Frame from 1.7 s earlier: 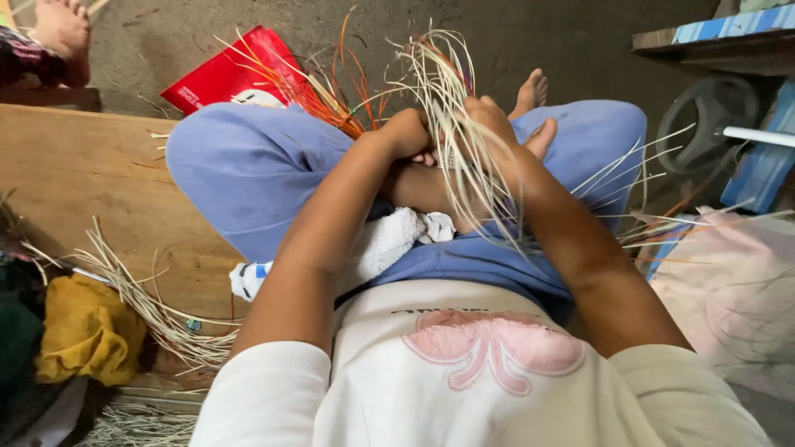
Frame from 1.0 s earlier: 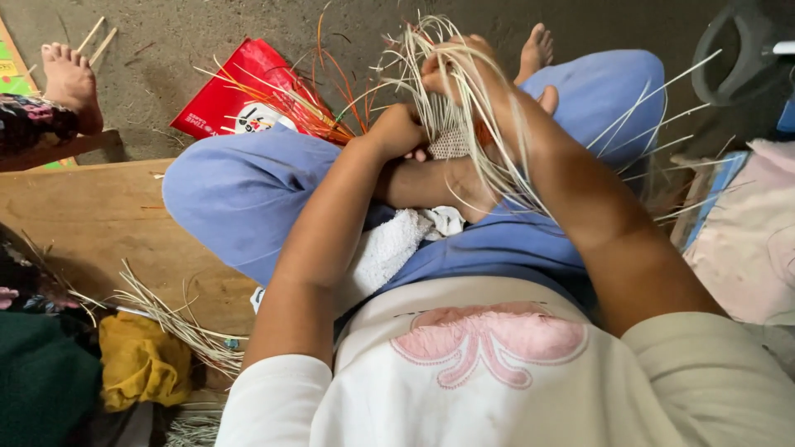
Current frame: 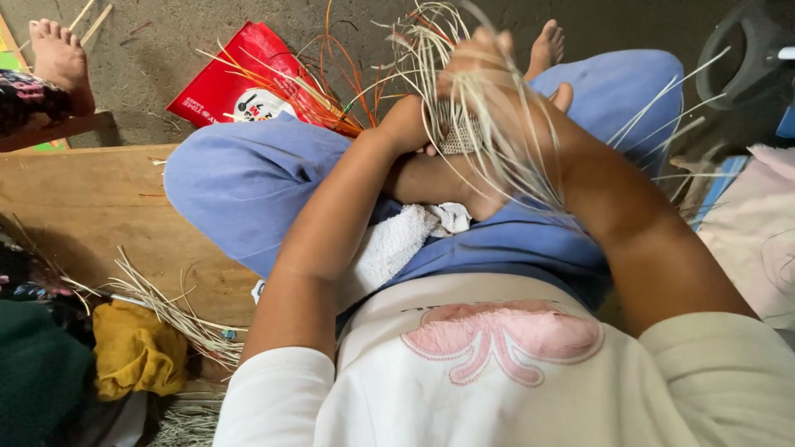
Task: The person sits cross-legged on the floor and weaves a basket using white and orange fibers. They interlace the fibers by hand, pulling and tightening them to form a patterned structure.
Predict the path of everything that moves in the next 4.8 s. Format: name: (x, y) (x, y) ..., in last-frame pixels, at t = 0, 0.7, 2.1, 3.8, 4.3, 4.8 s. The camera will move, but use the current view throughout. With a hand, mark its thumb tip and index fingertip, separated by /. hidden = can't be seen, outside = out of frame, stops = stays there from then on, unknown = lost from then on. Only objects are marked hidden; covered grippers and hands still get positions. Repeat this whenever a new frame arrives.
partly woven white and orange basket: (457, 134) (456, 138) (449, 146) (452, 152) stops
left hand: (432, 124)/(444, 127) (433, 129)/(446, 133) (440, 124)/(445, 130) (448, 128)/(449, 131) (440, 127)/(443, 125) (440, 130)/(443, 125)
right hand: (432, 100)/(444, 90) (449, 111)/(451, 117) (567, 104)/(514, 128) (565, 90)/(544, 38) (527, 123)/(508, 75) (453, 58)/(454, 62)

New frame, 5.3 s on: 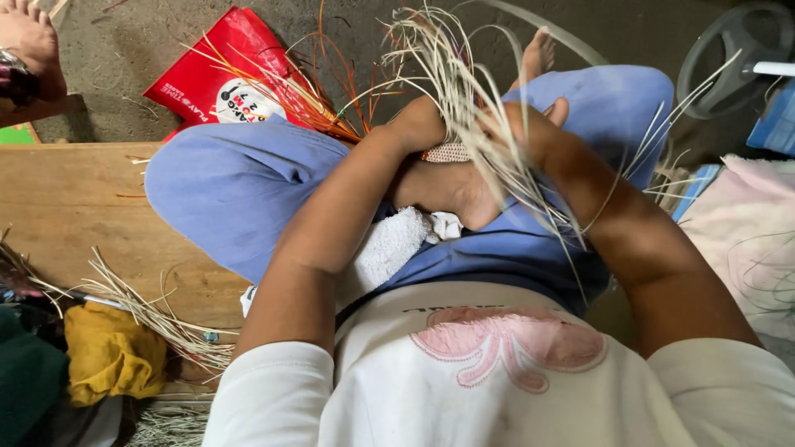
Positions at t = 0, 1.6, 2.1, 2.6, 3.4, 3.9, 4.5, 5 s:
partly woven white and orange basket: (450, 149) (441, 183) (446, 161) (433, 133) (426, 133) (428, 132) (428, 129) (435, 126)
right hand: (483, 89)/(491, 111) (467, 263)/(474, 245) (595, 138)/(571, 152) (276, 257)/(274, 268) (489, 111)/(481, 70) (432, 109)/(443, 108) (436, 116)/(459, 109) (440, 102)/(459, 103)

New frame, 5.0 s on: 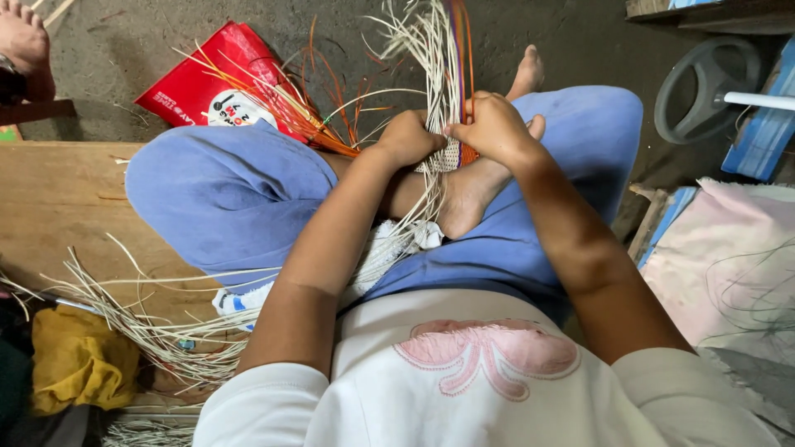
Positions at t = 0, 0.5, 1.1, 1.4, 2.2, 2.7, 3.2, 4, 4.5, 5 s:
right hand: (449, 131)/(468, 133) (453, 129)/(467, 124) (446, 133)/(461, 129) (447, 123)/(465, 116) (454, 109)/(473, 105) (449, 143)/(463, 142) (456, 134)/(467, 120) (455, 129)/(470, 129) (450, 102)/(461, 94) (454, 140)/(468, 133)

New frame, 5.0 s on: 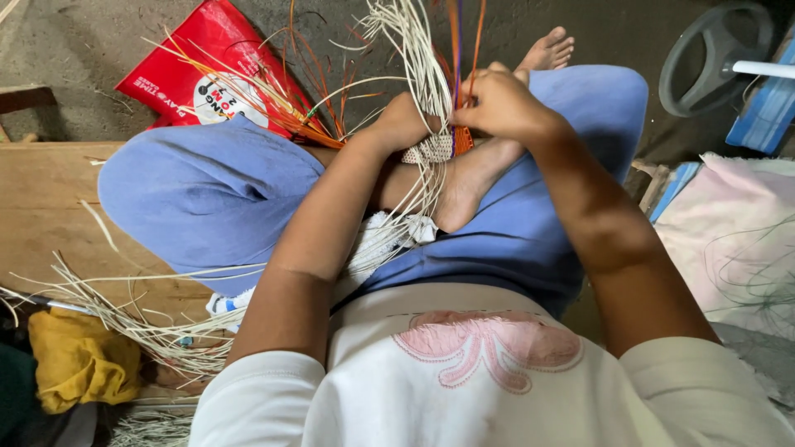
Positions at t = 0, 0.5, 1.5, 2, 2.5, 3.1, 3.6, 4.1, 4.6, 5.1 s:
right hand: (449, 121)/(464, 112) (453, 83)/(458, 79) (451, 79)/(456, 75) (460, 108)/(465, 105) (454, 121)/(462, 118) (465, 104)/(465, 102) (471, 130)/(479, 131) (462, 113)/(478, 114) (463, 110)/(469, 112) (469, 104)/(451, 110)

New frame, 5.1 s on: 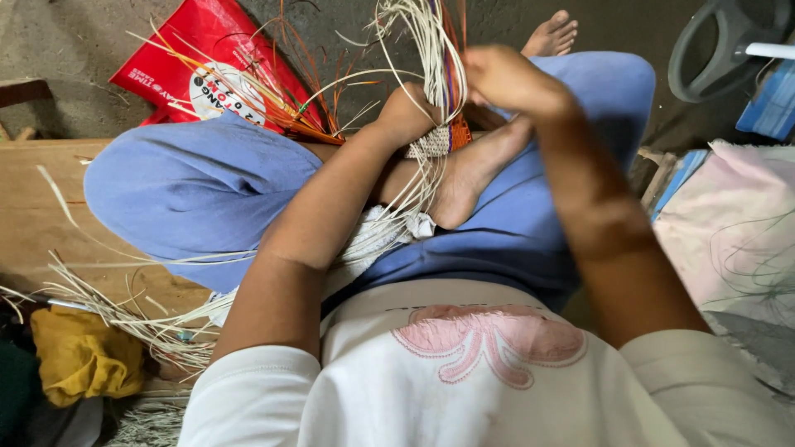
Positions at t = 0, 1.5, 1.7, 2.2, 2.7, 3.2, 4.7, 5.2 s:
partly woven white and orange basket: (431, 140) (428, 151) (423, 147) (429, 138) (424, 131) (363, 81) hidden outside
left hand: (445, 111)/(442, 108) outside outside outside outside (451, 192)/(458, 158) unknown
right hand: (473, 84)/(454, 91) (453, 39)/(455, 1) (445, 27)/outside (632, 51)/(631, 73) (597, 268)/(586, 281) (447, 22)/(456, 24) unknown

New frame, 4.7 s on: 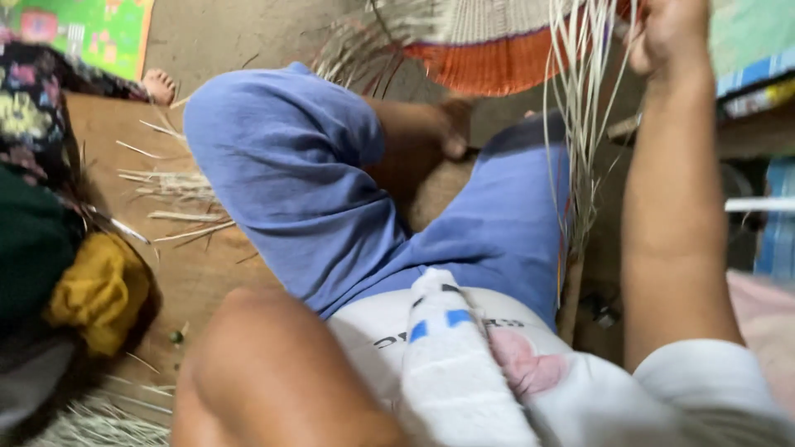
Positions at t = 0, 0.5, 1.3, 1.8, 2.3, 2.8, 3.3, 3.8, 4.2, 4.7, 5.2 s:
partly woven white and orange basket: hidden (628, 25) (598, 84) (559, 79) (562, 67) (561, 73) (560, 74) (554, 77) (556, 76) (551, 84) (555, 74)
white towel with blue and black squares: hidden (380, 335) (303, 141) stops

